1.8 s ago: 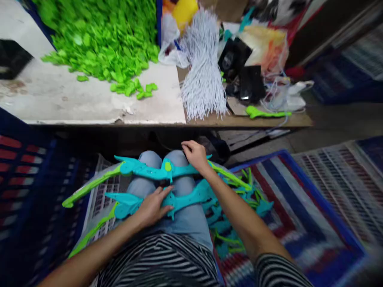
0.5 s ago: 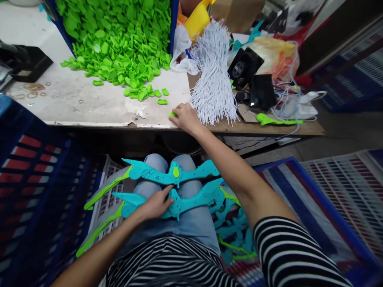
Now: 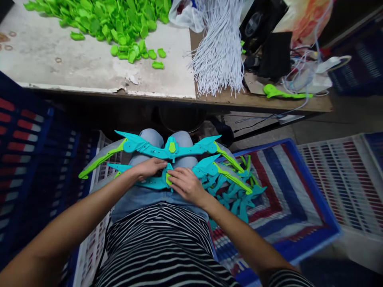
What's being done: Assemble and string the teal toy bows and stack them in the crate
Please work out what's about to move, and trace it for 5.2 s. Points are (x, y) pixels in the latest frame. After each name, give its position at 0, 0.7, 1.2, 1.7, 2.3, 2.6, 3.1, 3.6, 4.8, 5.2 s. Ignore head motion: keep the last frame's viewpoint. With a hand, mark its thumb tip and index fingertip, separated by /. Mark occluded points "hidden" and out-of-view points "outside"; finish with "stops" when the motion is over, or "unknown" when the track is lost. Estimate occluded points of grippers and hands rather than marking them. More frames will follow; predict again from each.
teal toy bow with green tips: (168, 180) (167, 178) (170, 175) (166, 180) (167, 180) (167, 180) (167, 181) (169, 180) (162, 175) (161, 175)
small green plastic cap: (169, 179) (167, 176) hidden hidden hidden hidden hidden hidden (163, 171) (161, 172)
small green plastic cap: (158, 65) (158, 65) (157, 63) (174, 78) (174, 79) (174, 81) (170, 181) (168, 185) hidden hidden
left hand: (172, 164)/(169, 170) (171, 171)/(171, 167) (164, 181)/(173, 167) (169, 181)/(161, 177) (171, 176)/(163, 174) (171, 177)/(163, 175) (173, 171)/(163, 175) unknown
right hand: (171, 185)/(165, 181) (166, 180)/(166, 165) (155, 65)/(155, 62) (177, 74)/(176, 76) (169, 86)/(165, 69) (175, 84)/(167, 80) (170, 186)/(168, 179) (166, 186)/(166, 180) (218, 89)/(221, 87) (233, 131)/(240, 135)

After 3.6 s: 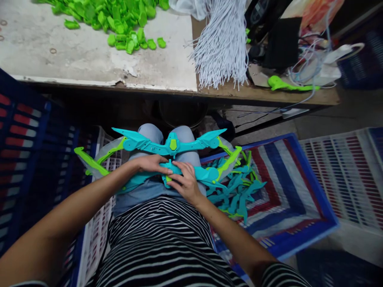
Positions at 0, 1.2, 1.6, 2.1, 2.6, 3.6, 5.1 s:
teal toy bow with green tips: (169, 175) (162, 170) (161, 170) (158, 171) (157, 171) (166, 173) hidden
white string: hidden hidden (240, 101) (235, 128) (229, 129) (228, 129) (179, 200)
white string: hidden hidden (244, 100) (244, 127) (241, 128) (242, 126) (236, 126)
right hand: (166, 181)/(166, 175) (220, 81)/(222, 78) (234, 125)/(242, 129) (252, 189)/(248, 192) (248, 190)/(244, 191) (250, 192)/(246, 192) (251, 186)/(245, 185)

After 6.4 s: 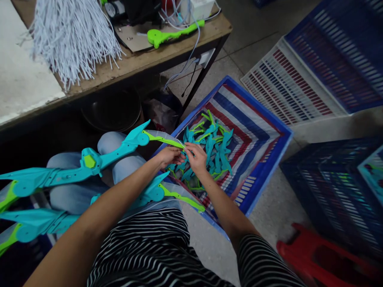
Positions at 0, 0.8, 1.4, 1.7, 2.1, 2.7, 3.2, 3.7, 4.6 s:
teal toy bow with green tips: (91, 164) (91, 164) (91, 164) (90, 164) (93, 162) (84, 162) (109, 157) (106, 159) (97, 166)
white string: (166, 135) (166, 134) (170, 137) (182, 138) (161, 155) (59, 209) (7, 255) (22, 214) outside
left hand: (182, 154)/(185, 153) (183, 154)/(185, 154) (184, 153)/(185, 155) (185, 154)/(186, 157) (134, 160)/(134, 164) outside/(20, 212) outside outside outside
right hand: (185, 149)/(182, 150) (185, 150)/(182, 151) (185, 149)/(184, 150) (186, 151)/(185, 151) (182, 153)/(188, 141) (132, 149)/(131, 141) (64, 171)/(56, 161) (65, 171)/(62, 160) outside

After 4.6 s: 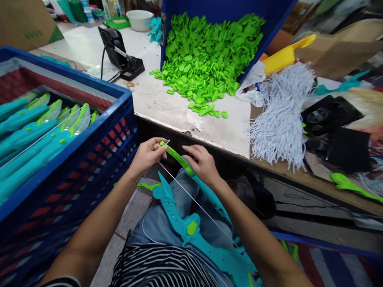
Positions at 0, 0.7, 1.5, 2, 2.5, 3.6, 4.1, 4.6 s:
teal toy bow with green tips: (191, 231) (191, 231) (191, 231) (191, 231) (191, 231) (191, 231) (195, 233) (199, 262)
white string: (144, 229) (144, 229) (144, 229) (144, 229) (144, 229) (144, 229) (152, 244) (145, 270)
white string: (200, 206) (194, 194) (240, 220) (228, 244) (244, 262) (214, 248) (159, 207) (159, 207)
left hand: (172, 146)/(168, 143) (165, 154)/(169, 154) (158, 150)/(158, 149) (161, 156)/(159, 158) (158, 160)/(159, 158) (154, 174)/(157, 175) (146, 231)/(145, 227) (124, 203)/(125, 197)
right hand: (185, 157)/(181, 149) (193, 112)/(192, 117) (159, 157)/(154, 159) (160, 156)/(153, 153) (159, 156)/(154, 158) (160, 172)/(157, 175) (134, 195)/(130, 184) (142, 202)/(139, 187)

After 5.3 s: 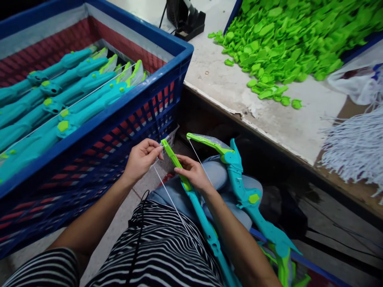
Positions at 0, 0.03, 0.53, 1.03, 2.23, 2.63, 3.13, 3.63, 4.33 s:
teal toy bow with green tips: (251, 201) (251, 201) (251, 201) (251, 201) (251, 201) (251, 201) (251, 201) (251, 201) (258, 217)
teal toy bow with green tips: (212, 238) (212, 238) (213, 239) (219, 238) (225, 239) (224, 243) (215, 245) (214, 246) (211, 237)
white string: (177, 211) (177, 211) (186, 216) (204, 207) (249, 243) (235, 235) (199, 230) (197, 233) (193, 231)
white string: (206, 175) (206, 175) (206, 175) (206, 175) hidden hidden hidden hidden (226, 206)
left hand: (165, 147)/(159, 148) (166, 147)/(159, 146) (171, 146)/(169, 141) (182, 149)/(189, 149) (194, 129)/(185, 133) (190, 141)/(185, 140) (175, 151)/(177, 154) (173, 154)/(174, 155) (200, 205)/(208, 205)
right hand: (173, 170)/(172, 156) (173, 170)/(172, 156) (172, 143)/(169, 142) (245, 106)/(233, 109) (192, 133)/(184, 124) (189, 136)/(185, 142) (181, 152)/(177, 154) (184, 150)/(180, 154) (237, 193)/(244, 178)

